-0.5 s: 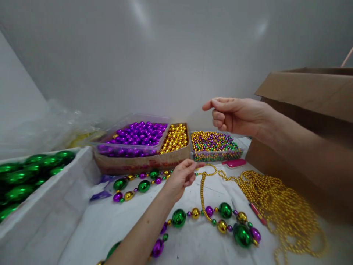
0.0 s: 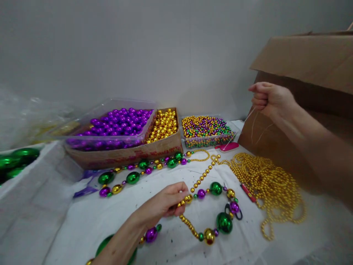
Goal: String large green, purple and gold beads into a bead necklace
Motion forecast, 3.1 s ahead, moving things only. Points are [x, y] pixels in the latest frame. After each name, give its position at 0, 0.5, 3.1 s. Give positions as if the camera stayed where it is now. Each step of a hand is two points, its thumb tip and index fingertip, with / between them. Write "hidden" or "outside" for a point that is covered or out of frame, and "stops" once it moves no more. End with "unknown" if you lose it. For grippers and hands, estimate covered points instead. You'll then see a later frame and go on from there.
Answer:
green, purple and gold bead necklace: [189, 200] [172, 218] [172, 206]
left hand: [189, 192]/[184, 200] [171, 202]/[164, 210] [151, 197]/[146, 206]
right hand: [258, 89]/[256, 90] [269, 108]/[263, 110] unknown

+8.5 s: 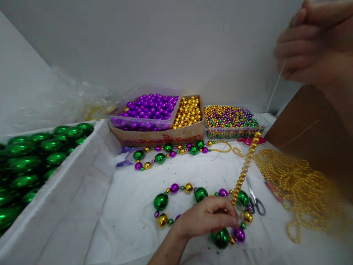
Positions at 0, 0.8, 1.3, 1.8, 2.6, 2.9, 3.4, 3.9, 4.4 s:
green, purple and gold bead necklace: [203, 199] [201, 212] [206, 210] [211, 215] [205, 213] [206, 213] [207, 219] [209, 217] [214, 218]
left hand: [239, 224]/[234, 226] [188, 204]/[187, 209] [197, 185]/[194, 189] [225, 206]/[221, 206] [194, 199]/[191, 205] [194, 194]/[193, 199] [205, 171]/[206, 178] [214, 177]/[212, 184] [217, 193]/[214, 201]
right hand: [299, 10]/[281, 59] [250, 103]/[259, 106] unknown

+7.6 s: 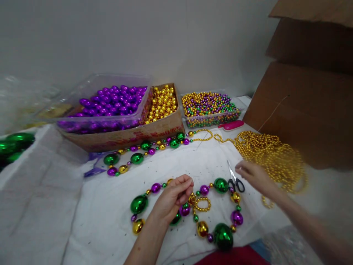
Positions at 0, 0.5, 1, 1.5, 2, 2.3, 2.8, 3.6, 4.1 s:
green, purple and gold bead necklace: [191, 205] [198, 201] [199, 200] [198, 198] [195, 194] [194, 194] [188, 197] [183, 206] [187, 203]
black-handled scissors: [234, 180] [239, 176] [237, 193] [215, 174] [249, 189] [252, 193] [252, 199] stops
left hand: [193, 182]/[191, 187] [186, 174]/[183, 180] [183, 173]/[180, 179] [178, 176]/[174, 183] [166, 177]/[161, 185] [159, 187]/[154, 197] [167, 188]/[165, 195] [180, 178]/[182, 184] [195, 182]/[195, 188]
right hand: [235, 175]/[235, 173] [244, 184]/[239, 176] [249, 191]/[229, 196] [216, 175]/[210, 176] [257, 196]/[250, 190] [246, 185]/[238, 181] [234, 143]/[232, 144] [186, 191]/[187, 194] [195, 188]/[195, 194]

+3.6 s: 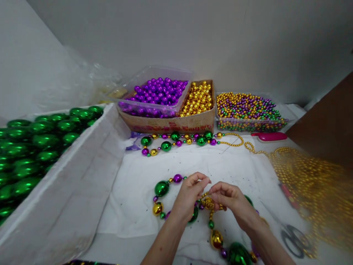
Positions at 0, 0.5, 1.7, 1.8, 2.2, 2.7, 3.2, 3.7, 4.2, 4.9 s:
left hand: [209, 178]/[208, 184] [223, 187]/[221, 193] [217, 187]/[215, 195] [218, 188]/[216, 196] [220, 184]/[217, 193] [218, 181]/[214, 191] [216, 180]/[215, 191] [216, 183]/[215, 194] [216, 183]/[214, 195] [213, 180]/[213, 175]
right hand: [212, 193]/[212, 197] [223, 194]/[222, 200] [222, 196]/[220, 194] [224, 195]/[223, 200] [222, 195]/[220, 187] [234, 186]/[231, 178] [221, 191]/[217, 179] [223, 191]/[220, 194] [217, 193]/[219, 189] [218, 194]/[218, 200]

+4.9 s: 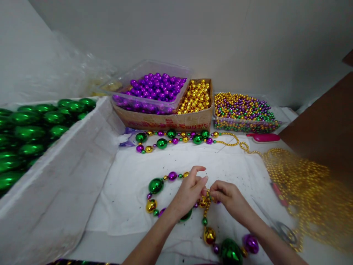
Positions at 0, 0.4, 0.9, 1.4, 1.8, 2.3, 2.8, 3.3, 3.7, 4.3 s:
left hand: [208, 178]/[208, 173] [215, 193]/[216, 190] [213, 183]/[210, 186] [218, 194]/[220, 188] [217, 191]/[221, 192] [214, 189]/[211, 198] [215, 189]/[213, 195] [208, 183]/[209, 189] [205, 179]/[206, 186] [194, 183]/[199, 188]
right hand: [212, 191]/[212, 198] [217, 188]/[218, 193] [218, 196]/[210, 196] [221, 192]/[222, 197] [220, 192]/[220, 194] [219, 191]/[218, 195] [222, 187]/[217, 189] [206, 193]/[203, 189] [213, 186]/[216, 188] [235, 174]/[240, 180]

